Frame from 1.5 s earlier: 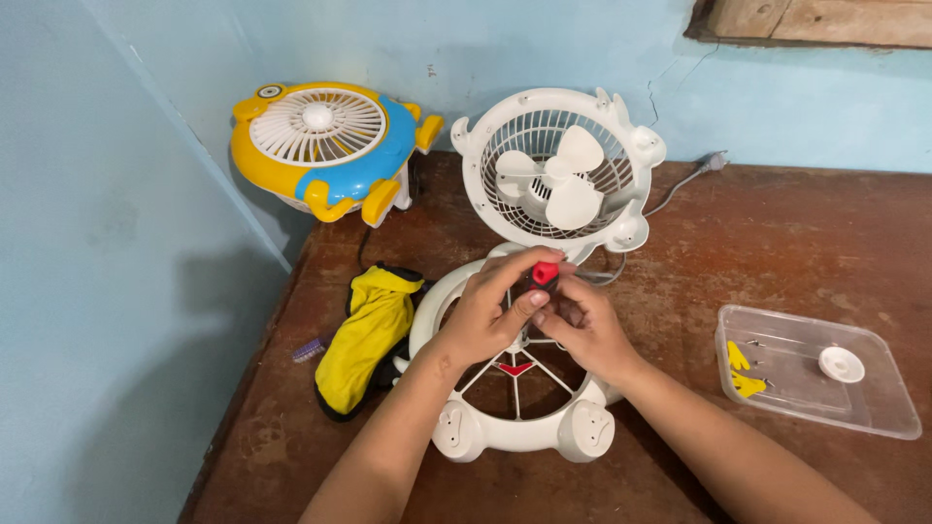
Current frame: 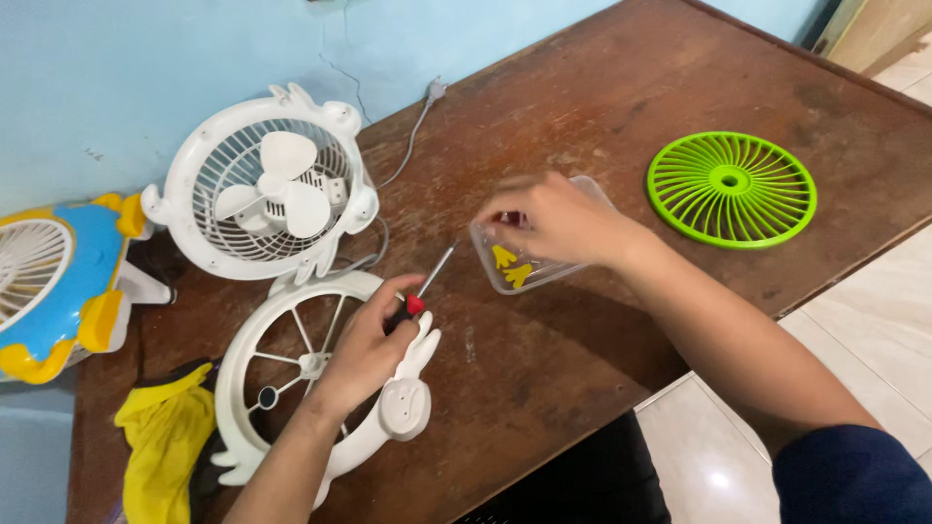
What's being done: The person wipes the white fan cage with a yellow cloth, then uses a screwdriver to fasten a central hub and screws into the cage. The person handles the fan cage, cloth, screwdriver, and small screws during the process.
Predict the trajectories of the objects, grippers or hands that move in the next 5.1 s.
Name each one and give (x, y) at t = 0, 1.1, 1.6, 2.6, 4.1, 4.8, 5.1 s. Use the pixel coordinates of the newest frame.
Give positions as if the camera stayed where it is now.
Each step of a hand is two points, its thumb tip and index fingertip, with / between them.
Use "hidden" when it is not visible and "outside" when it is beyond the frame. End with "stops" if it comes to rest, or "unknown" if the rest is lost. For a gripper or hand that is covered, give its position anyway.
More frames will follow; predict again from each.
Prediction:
red and black screwdriver: (415, 304) (384, 303) (339, 315) (228, 383) (204, 396) (166, 385) (131, 393)
clear plastic parts container: (545, 239) (479, 288) stops
small metal screw: hidden hidden hidden (315, 325) (317, 330) (263, 359) (233, 387)
left hand: (416, 323)/(422, 279) (399, 305)/(388, 293) (351, 319)/(351, 308) (230, 398)/(227, 373) (231, 390)/(159, 382) (179, 386)/(120, 369) (148, 389)/(82, 362)
right hand: (497, 235)/(481, 220) (446, 293)/(435, 286) (440, 279)/(424, 270) (329, 321)/(325, 317) (321, 319)/(322, 311) (313, 318)/(310, 312) (303, 377)/(297, 355)

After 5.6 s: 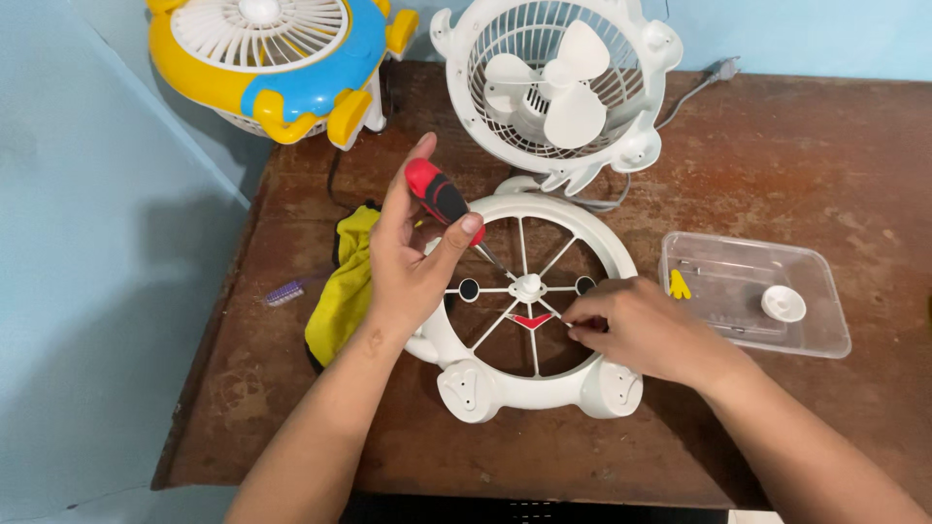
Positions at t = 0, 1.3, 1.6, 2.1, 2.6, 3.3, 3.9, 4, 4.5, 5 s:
red and black screwdriver: (453, 208) (496, 218) (499, 221) (522, 223) (531, 223) (547, 219) (530, 219) (522, 218) (516, 216) (536, 215)
left hand: (476, 220)/(426, 141) (520, 243)/(479, 160) (523, 246)/(487, 162) (520, 251)/(499, 203) (524, 256)/(515, 221) (520, 266)/(514, 225) (535, 244)/(513, 189) (522, 232)/(503, 175) (536, 249)/(506, 181) (527, 239)/(517, 195)
right hand: (577, 337)/(566, 320) (515, 272)/(514, 255) (517, 273)/(516, 258) (546, 259)/(535, 198) (537, 254)/(547, 208) (532, 254)/(538, 233) (520, 269)/(544, 233) (530, 264)/(553, 236) (518, 260)/(545, 233) (532, 257)/(558, 226)

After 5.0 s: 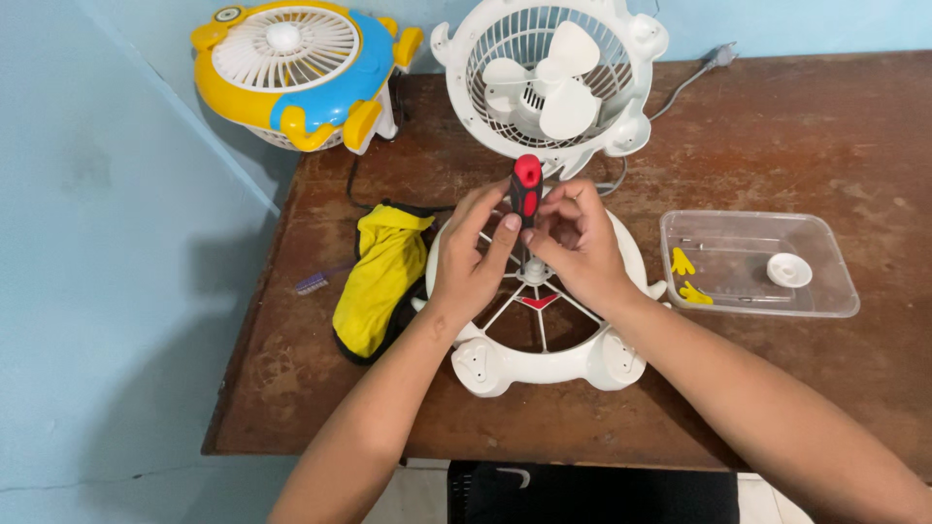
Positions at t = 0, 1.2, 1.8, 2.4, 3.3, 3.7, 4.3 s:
red and black screwdriver: (526, 198) (532, 209) (526, 207) (511, 209) (595, 177) (596, 203) (596, 204)
left hand: (517, 219)/(506, 180) (539, 240)/(514, 181) (528, 232)/(510, 179) (516, 225)/(500, 174) (518, 233)/(517, 189) (542, 272)/(542, 260) (536, 272)/(533, 263)
right hand: (526, 238)/(548, 207) (520, 246)/(536, 224) (518, 248)/(527, 222) (521, 250)/(535, 220) (558, 208)/(555, 195) (568, 227)/(568, 216) (563, 229)/(564, 215)

